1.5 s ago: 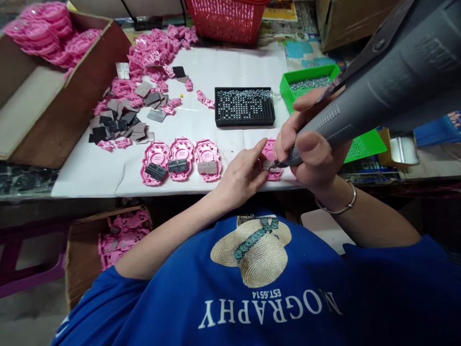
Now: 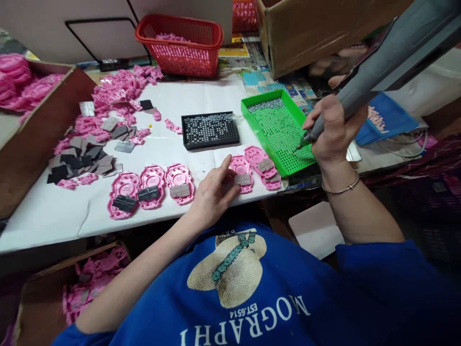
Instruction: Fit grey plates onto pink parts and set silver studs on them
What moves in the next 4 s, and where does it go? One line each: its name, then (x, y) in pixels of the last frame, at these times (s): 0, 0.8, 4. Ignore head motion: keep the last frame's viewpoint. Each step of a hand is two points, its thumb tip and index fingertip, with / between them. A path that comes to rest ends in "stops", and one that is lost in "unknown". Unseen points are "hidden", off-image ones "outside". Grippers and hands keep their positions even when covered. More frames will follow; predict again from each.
grey electric screwdriver: (385, 65) (254, 109) hidden
pink part with light grey plate: (241, 174) (241, 175) (253, 147)
pink part with light grey plate: (179, 184) (179, 184) (219, 177)
left hand: (236, 187)/(234, 153) (237, 186)/(230, 149) (216, 190)/(226, 185)
right hand: (326, 95)/(337, 83) (219, 142)/(223, 116) unknown

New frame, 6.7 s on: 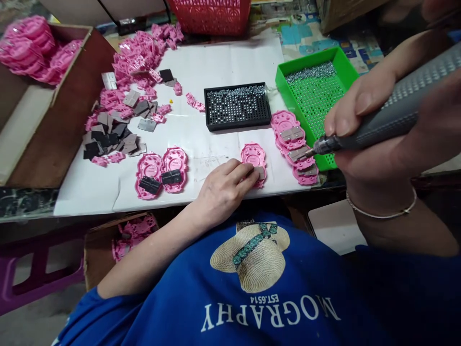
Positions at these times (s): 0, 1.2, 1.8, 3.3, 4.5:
grey electric screwdriver: (400, 108) (363, 74) hidden hidden hidden

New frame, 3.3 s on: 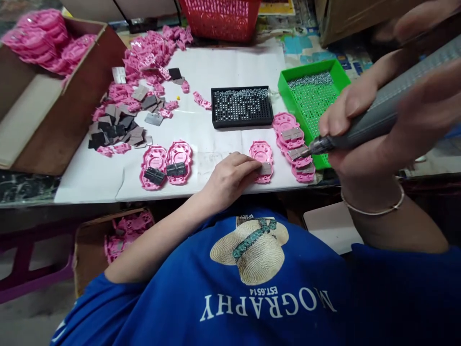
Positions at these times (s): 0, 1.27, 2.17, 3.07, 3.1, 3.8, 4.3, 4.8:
grey electric screwdriver: (396, 104) hidden outside (426, 86) (408, 93) (328, 89) hidden outside
left hand: (258, 173)/(263, 166) (257, 170)/(262, 161) (258, 173)/(261, 172) (255, 177)/(258, 146) (254, 177)/(257, 145) (256, 176)/(258, 149) (255, 177)/(256, 140) (257, 175)/(260, 138)

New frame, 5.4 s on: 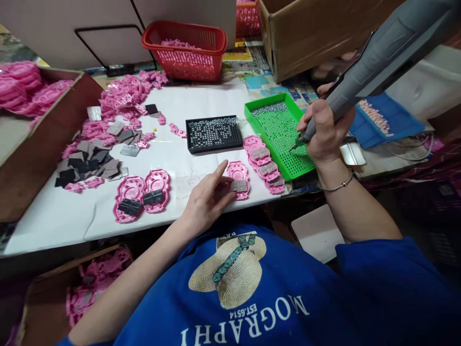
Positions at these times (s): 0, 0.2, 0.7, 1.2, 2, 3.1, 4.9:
grey electric screwdriver: (375, 63) (374, 62) (375, 61) (373, 60) (240, 107) (239, 106) (335, 122)
pink part with light grey plate: (238, 180) (238, 180) (238, 180) (238, 180) (239, 181) (240, 181) (255, 147)
pink part with dark grey plate: (156, 190) (156, 190) (156, 190) (156, 190) (156, 190) (156, 190) (205, 182)
left hand: (233, 194)/(230, 161) (234, 194)/(230, 161) (234, 194)/(229, 160) (234, 193)/(229, 160) (233, 192)/(222, 150) (233, 191)/(227, 158) (208, 197)/(208, 172)
right hand: (315, 103)/(325, 88) (315, 101)/(323, 92) (313, 101)/(323, 89) (312, 100)/(323, 88) (210, 152)/(208, 126) (202, 160)/(209, 145) (339, 102)/(331, 78)

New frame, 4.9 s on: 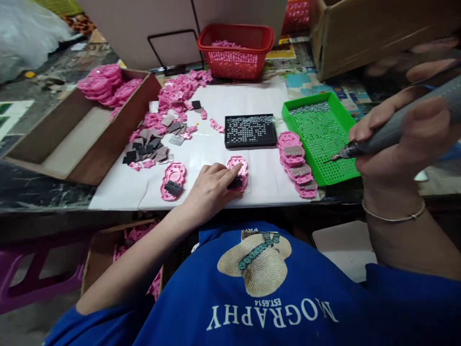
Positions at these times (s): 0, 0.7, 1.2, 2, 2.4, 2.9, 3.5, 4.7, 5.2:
grey electric screwdriver: (407, 123) outside outside (413, 103) (414, 105) (388, 110) (344, 119) outside outside
pink part with dark grey plate: (237, 175) (270, 173) stops
left hand: (238, 190)/(241, 166) (265, 186)/(273, 180) (259, 185)/(272, 182) (258, 188)/(269, 181) (262, 189)/(269, 181) (260, 189)/(269, 181) (261, 189)/(268, 179) (260, 189)/(271, 182) (260, 190)/(271, 182)
right hand: (422, 99)/(409, 73) (391, 100)/(397, 85) (385, 104)/(396, 91) (392, 110)/(398, 90) (389, 114)/(403, 92) unknown

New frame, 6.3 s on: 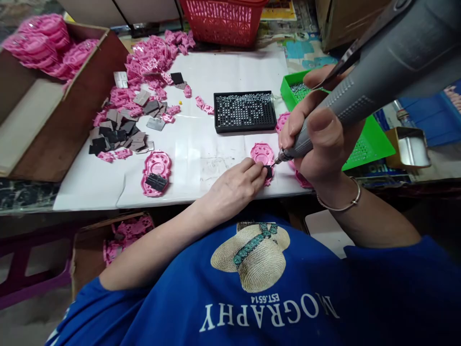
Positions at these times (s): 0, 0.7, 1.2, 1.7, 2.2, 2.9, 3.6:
grey electric screwdriver: (375, 82) (373, 87) (415, 56) outside outside (399, 111) (354, 95)
left hand: (259, 180)/(265, 170) (259, 181)/(265, 171) (259, 181)/(265, 171) (258, 174)/(270, 168) stops
right hand: (309, 120)/(313, 84) (306, 121)/(306, 90) (328, 112)/(323, 78) (434, 62)/(447, 44) (405, 75)/(417, 60) (424, 70)/(403, 57) (301, 122)/(302, 97)

